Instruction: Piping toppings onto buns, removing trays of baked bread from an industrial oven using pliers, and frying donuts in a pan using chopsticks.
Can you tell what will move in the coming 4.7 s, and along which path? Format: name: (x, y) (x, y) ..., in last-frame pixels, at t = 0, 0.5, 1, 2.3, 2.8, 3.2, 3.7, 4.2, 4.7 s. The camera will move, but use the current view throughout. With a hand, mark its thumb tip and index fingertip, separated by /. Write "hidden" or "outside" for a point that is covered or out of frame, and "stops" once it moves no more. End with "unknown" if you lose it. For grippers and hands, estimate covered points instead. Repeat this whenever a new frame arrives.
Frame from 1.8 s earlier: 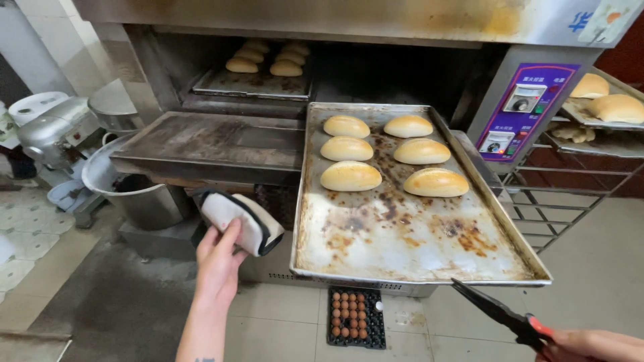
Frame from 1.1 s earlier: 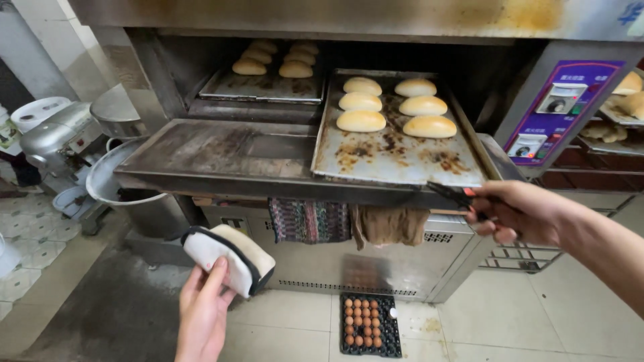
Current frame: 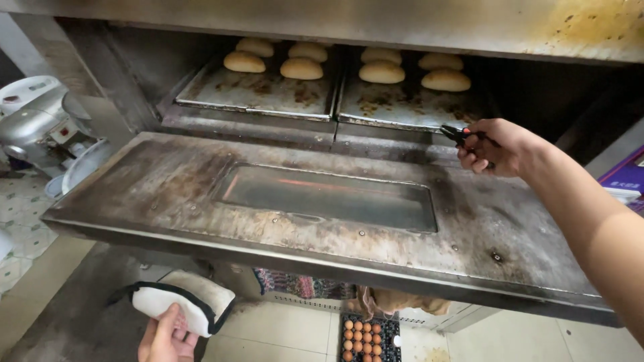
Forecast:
black pliers with red handles: (465, 137) (461, 171) (524, 194) (473, 71) (523, 16) outside outside hidden hidden
white oven mitt with black trim: (181, 302) (198, 273) (193, 243) (185, 125) outside outside outside hidden hidden
steel oven door with window: (327, 206) (330, 209) (297, 180) (326, 119) (326, 119) (326, 119) (326, 119) (326, 119) hidden
left hand: (173, 313)/(170, 299) (196, 267)/(206, 242) (182, 233)/(193, 206) (185, 133)/(193, 135) outside outside outside unknown
right hand: (469, 130)/(478, 138) (462, 156)/(468, 194) (565, 194)/(519, 239) (504, 66)/(499, 128) (552, 20)/(541, 89) outside outside unknown

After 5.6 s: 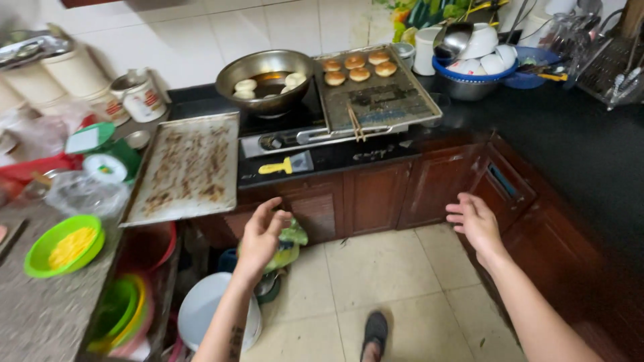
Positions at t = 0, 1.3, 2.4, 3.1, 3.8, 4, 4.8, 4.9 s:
wooden chopstick: (354, 124) (319, 27) (208, 63) (210, 62) (221, 56) (212, 60) (206, 65) (209, 69)
wooden chopstick: (358, 124) (320, 22) (260, 44) (260, 51) (273, 47) (269, 40) (261, 46) (259, 46)
ring donut: (248, 84) (248, 84) (248, 84) (246, 78) (252, 77) (249, 68) (249, 61) (249, 61)
left hand: (282, 214)/(279, 201) (328, 59)/(327, 48) (207, 74)/(207, 76) (201, 73)/(202, 74) (217, 67)/(219, 68) (202, 70)/(203, 70) (200, 77)/(201, 78) (207, 79)/(208, 81)
right hand: (466, 199)/(460, 197) (338, 70)/(327, 58) (273, 47)/(269, 51) (273, 55)/(270, 60) (289, 49)/(285, 54) (285, 43)/(281, 48) (277, 53)/(275, 58) (274, 54)/(272, 58)

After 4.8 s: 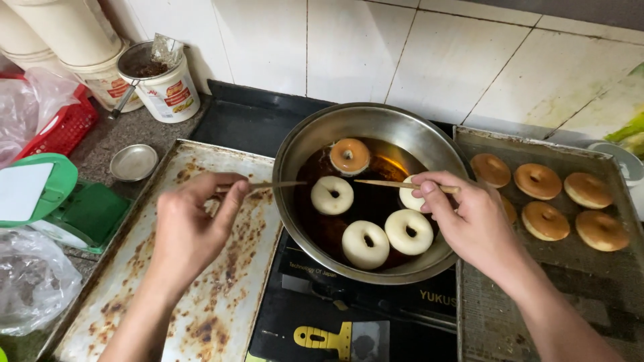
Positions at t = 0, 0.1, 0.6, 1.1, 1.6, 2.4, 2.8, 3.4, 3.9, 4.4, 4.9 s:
wooden chopstick: (260, 185) (264, 195) (274, 194) (284, 193) (340, 179) (354, 171) (365, 174) (333, 205) (334, 192) (348, 197) (283, 204)
wooden chopstick: (404, 185) (403, 187) (391, 191) (404, 193) (501, 185) (468, 194) (480, 199) (493, 239) (463, 224) (477, 228) (459, 238)
ring donut: (332, 195) (332, 195) (336, 192) (336, 188) (345, 190) stops
ring donut: (413, 193) (413, 193) (413, 193) (413, 193) (413, 193) (411, 185) (409, 182) stops
ring donut: (409, 232) (409, 232) (409, 232) (409, 232) (409, 232) (409, 232) (409, 232) (405, 231) (402, 217) stops
left hand: (241, 188)/(244, 184) (254, 192)/(257, 188) (254, 194)/(251, 191) (267, 196)/(263, 193) (329, 182)/(332, 180) (342, 172)/(351, 167) (361, 175)/(361, 172) (326, 197)/(328, 199) (324, 185)/(326, 189) (341, 194)/(341, 196) (261, 196)/(266, 202)
right hand: (426, 184)/(414, 183) (421, 188)/(409, 186) (407, 187)/(393, 193) (428, 183)/(412, 190) (537, 184)/(516, 191) (497, 182)/(477, 206) (518, 194)/(496, 201) (535, 238)/(511, 242) (495, 224)/(478, 223) (519, 224)/(493, 227) (498, 240)/(475, 242)

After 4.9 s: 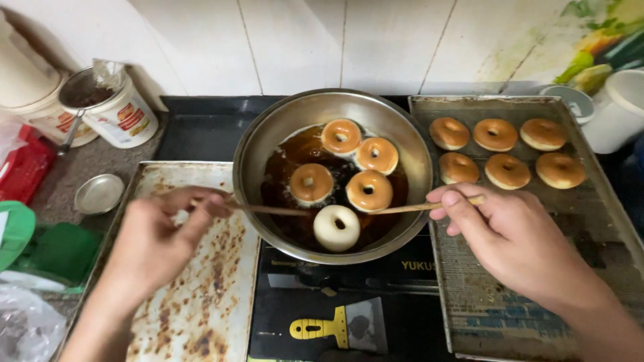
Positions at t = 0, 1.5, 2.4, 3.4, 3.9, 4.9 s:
wooden chopstick: (254, 208) (247, 218) (277, 165) (493, 315) (498, 330) (498, 330)
wooden chopstick: (425, 206) (414, 192) (390, 163) (501, 312) (503, 329) (503, 329)
ring donut: (337, 227) (315, 218) (318, 219) (318, 219) (318, 219) hidden
left hand: (217, 206)/(226, 210) (223, 227)/(226, 219) (262, 213)/(262, 195) outside/(497, 360) outside (382, 322)/(378, 307)
right hand: (453, 202)/(436, 208) (437, 190)/(419, 187) (396, 183)/(385, 162) outside/(480, 329) outside (414, 293)/(404, 266)

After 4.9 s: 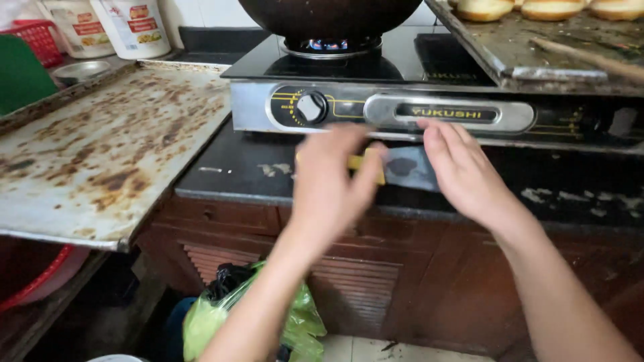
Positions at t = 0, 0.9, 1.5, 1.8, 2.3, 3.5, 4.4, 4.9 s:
gas stove knob: (311, 107) (306, 101) (308, 100) (307, 100) (307, 100) (307, 100) (298, 101) (295, 69)
left hand: (381, 154)/(377, 138) (322, 94)/(303, 115) (320, 97)/(302, 112) (320, 98)/(302, 113) (322, 98)/(302, 112) (324, 94)/(302, 111) (314, 90)/(292, 122) (319, 116)/(294, 134)
right hand: (433, 131)/(419, 125) (430, 115)/(417, 120) (433, 118)/(416, 119) (435, 118)/(418, 119) (435, 118)/(420, 117) (437, 114)/(424, 110) (429, 126)/(416, 121) (422, 235)/(446, 200)

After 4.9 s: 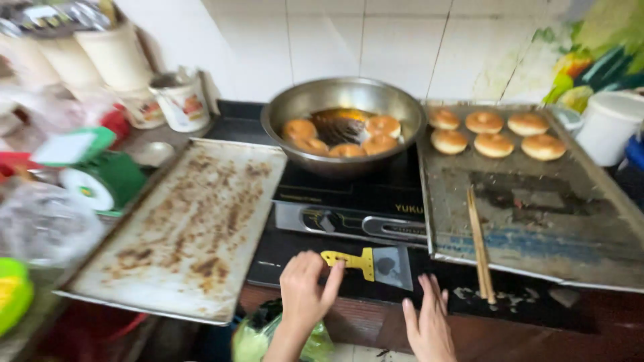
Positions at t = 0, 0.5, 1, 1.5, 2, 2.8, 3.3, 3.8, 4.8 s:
left hand: (339, 262)/(325, 274) outside unknown
right hand: (405, 303)/(423, 277) (333, 329)/(289, 336) outside unknown

